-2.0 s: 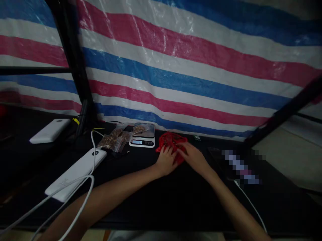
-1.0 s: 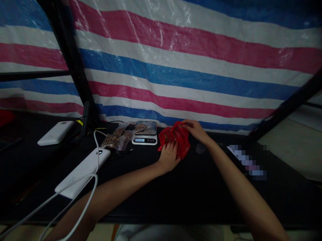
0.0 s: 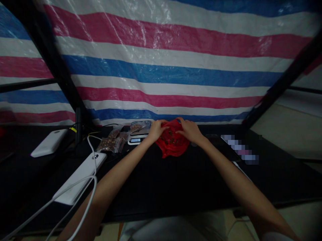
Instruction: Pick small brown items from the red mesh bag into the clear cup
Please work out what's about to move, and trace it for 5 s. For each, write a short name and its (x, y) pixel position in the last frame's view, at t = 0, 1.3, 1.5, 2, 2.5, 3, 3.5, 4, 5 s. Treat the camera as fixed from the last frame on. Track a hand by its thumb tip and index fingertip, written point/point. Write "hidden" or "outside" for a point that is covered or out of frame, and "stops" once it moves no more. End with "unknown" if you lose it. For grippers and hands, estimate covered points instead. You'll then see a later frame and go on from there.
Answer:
red plastic bag: (173, 139) (172, 132) (172, 133) (177, 133) (170, 133) (173, 132) stops
small clear cup: (195, 142) (195, 142) (195, 142) (198, 132) (179, 140) (183, 140) stops
left hand: (167, 126)/(169, 124) (168, 134)/(161, 125) (167, 132)/(165, 135) (174, 139)/(168, 128) (162, 132)/(164, 129) (169, 133)/(166, 129) (173, 139)/(168, 137) (174, 133)/(172, 133) (167, 137)/(170, 135)
right hand: (177, 131)/(177, 118) (179, 132)/(179, 118) (191, 145)/(191, 124) (192, 134)/(196, 127) (176, 146)/(175, 139) (183, 143)/(181, 138) (183, 143)/(179, 137) (181, 142)/(178, 136) (179, 142)/(178, 137)

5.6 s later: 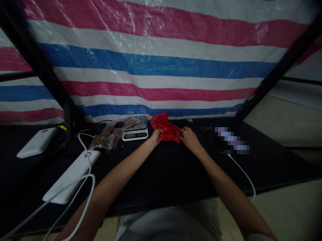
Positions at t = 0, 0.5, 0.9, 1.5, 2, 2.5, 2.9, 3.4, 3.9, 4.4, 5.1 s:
small clear cup: (179, 133) (181, 133) (182, 133) (185, 126) (179, 128) (177, 128) (166, 108) (153, 112) (162, 107) (187, 127) hidden
small clear zip bag of brown pieces: (134, 123) (134, 123) (134, 123) (134, 123) (134, 123) (137, 121) (141, 121) (140, 121) (138, 121) (134, 122) (133, 122)
left hand: (164, 133)/(166, 129) (167, 132)/(170, 128) (168, 132)/(170, 128) (171, 134)/(168, 126) (146, 122)/(143, 113) (142, 122)/(142, 117) (149, 118)/(153, 115) (151, 118)/(155, 114) (146, 118)/(148, 113) (146, 119)/(144, 112) (168, 148)/(171, 141)
right hand: (181, 137)/(179, 133) (178, 136)/(175, 131) (178, 136)/(176, 130) (180, 127)/(180, 122) (176, 132)/(177, 125) (175, 131)/(174, 124) (165, 114)/(164, 105) (157, 112)/(152, 107) (163, 111)/(159, 104) (184, 130)/(185, 124) (170, 138)/(168, 138)

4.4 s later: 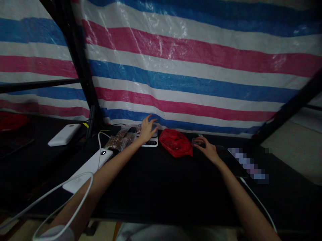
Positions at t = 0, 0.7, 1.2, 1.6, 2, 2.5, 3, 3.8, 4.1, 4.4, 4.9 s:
red plastic bag: (176, 143) (173, 141) (176, 143) (176, 144) (178, 146) (176, 147) (180, 151) (178, 151) (174, 146) (176, 143) (176, 140)
small clear cup: (198, 142) hidden hidden hidden hidden (204, 148) hidden hidden hidden hidden hidden
handful of small brown pieces: hidden hidden hidden hidden hidden hidden hidden (177, 154) (172, 149) (173, 147) (174, 144)
left hand: (158, 128)/(157, 121) (177, 160)/(181, 153) (177, 160)/(180, 157) (179, 161)/(180, 158) (177, 156)/(176, 157) (178, 162)/(178, 145) (175, 151)/(173, 148) (173, 137)/(174, 136) (171, 131)/(173, 130) (170, 129)/(172, 127) (171, 130)/(169, 125)
right hand: (195, 144)/(196, 138) (179, 150)/(177, 149) (191, 145)/(190, 143) (189, 148)/(190, 149) (194, 148)/(195, 150) (183, 159)/(181, 155) (196, 147)/(191, 144) (200, 145)/(199, 145) (192, 150)/(192, 151) (195, 142)/(194, 142) (196, 137)/(197, 137)

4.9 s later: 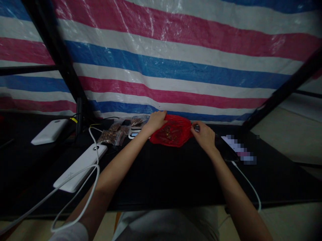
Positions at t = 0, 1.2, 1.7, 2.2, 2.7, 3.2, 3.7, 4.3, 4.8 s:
right hand: (192, 127)/(192, 126) (187, 131)/(187, 129) (187, 132)/(187, 130) (187, 132)/(187, 130) (187, 133)/(188, 130) (188, 133)/(188, 131) (188, 133)/(188, 131) (188, 133)/(188, 131) (184, 134)/(187, 129)

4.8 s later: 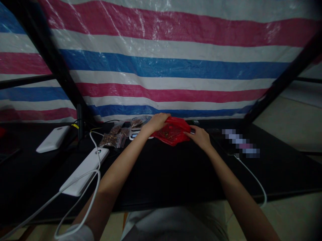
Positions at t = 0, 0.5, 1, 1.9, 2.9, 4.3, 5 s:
red plastic bag: (172, 131) (174, 129) (174, 131) (177, 128) stops
handful of small brown pieces: (169, 135) (167, 138) (171, 148) (175, 148) (172, 147) (162, 146) (161, 142)
left hand: (168, 124)/(170, 119) (165, 124)/(165, 124) (167, 127)/(168, 118) (175, 157)/(177, 144) (172, 150)/(175, 152) (161, 136)/(162, 138) (167, 134)/(168, 137)
right hand: (184, 132)/(187, 127) (188, 130)/(188, 126) (188, 131)/(189, 128) (193, 151)/(189, 146) (177, 153)/(171, 148) (165, 150)/(164, 149) (189, 140)/(188, 140)

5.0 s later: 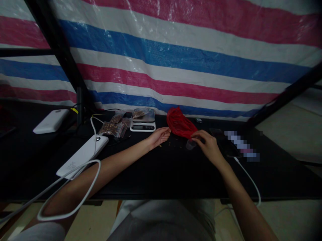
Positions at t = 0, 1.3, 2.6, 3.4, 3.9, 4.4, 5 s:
left hand: (170, 128)/(170, 132) (192, 127)/(191, 130) (172, 144)/(172, 145) (170, 142)/(169, 141) (171, 142)/(170, 143) (171, 141)/(170, 142) (197, 140)/(196, 140)
right hand: (192, 138)/(191, 137) (196, 150)/(193, 147) (179, 139)/(178, 141) (178, 146)/(176, 146) (177, 144)/(176, 145) (193, 139)/(191, 139) (198, 140)/(193, 138)

